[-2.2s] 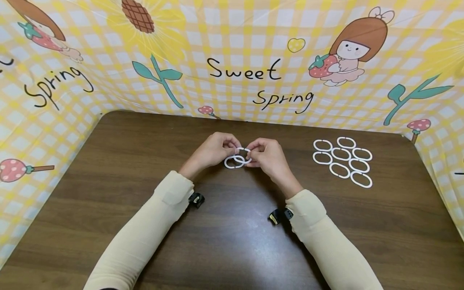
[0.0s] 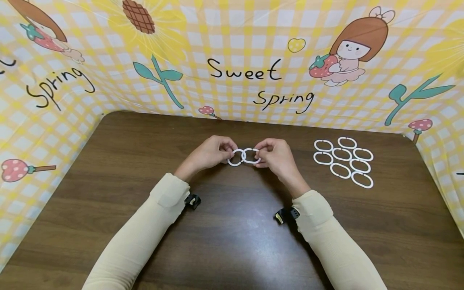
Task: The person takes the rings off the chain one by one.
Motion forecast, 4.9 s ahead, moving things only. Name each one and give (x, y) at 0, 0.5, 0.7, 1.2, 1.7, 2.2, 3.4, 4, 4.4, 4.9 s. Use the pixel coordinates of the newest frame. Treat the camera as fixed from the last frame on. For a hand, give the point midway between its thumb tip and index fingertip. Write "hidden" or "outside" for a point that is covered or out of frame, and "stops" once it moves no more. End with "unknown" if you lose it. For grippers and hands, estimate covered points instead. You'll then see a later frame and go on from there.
white plastic C-ring: (252, 156) (253, 157) (252, 158) (251, 161) (250, 164) (251, 164) (274, 163) (322, 159) (356, 162) (382, 169)
right hand: (249, 151) (249, 152) (249, 153) (245, 155) (244, 157) (244, 157) (268, 155) (316, 152) (350, 154) (377, 162)

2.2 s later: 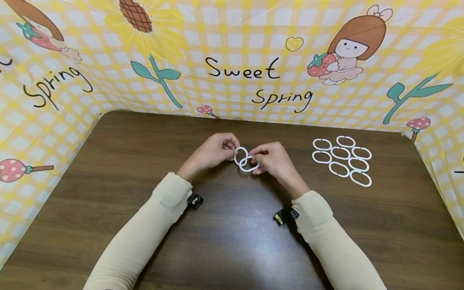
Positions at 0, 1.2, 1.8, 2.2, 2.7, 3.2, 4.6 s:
white plastic C-ring: (249, 164) (273, 162) (320, 158) (354, 161) (380, 167) (381, 171) (380, 173)
white plastic C-ring: (241, 157) (241, 154) (241, 155) (241, 155) (241, 155) (241, 155) (267, 162)
left hand: (229, 151) (229, 150) (229, 149) (229, 149) (228, 150) (229, 150) (258, 154)
right hand: (243, 157) (267, 155) (314, 151) (349, 153) (376, 160) (376, 166) (377, 160)

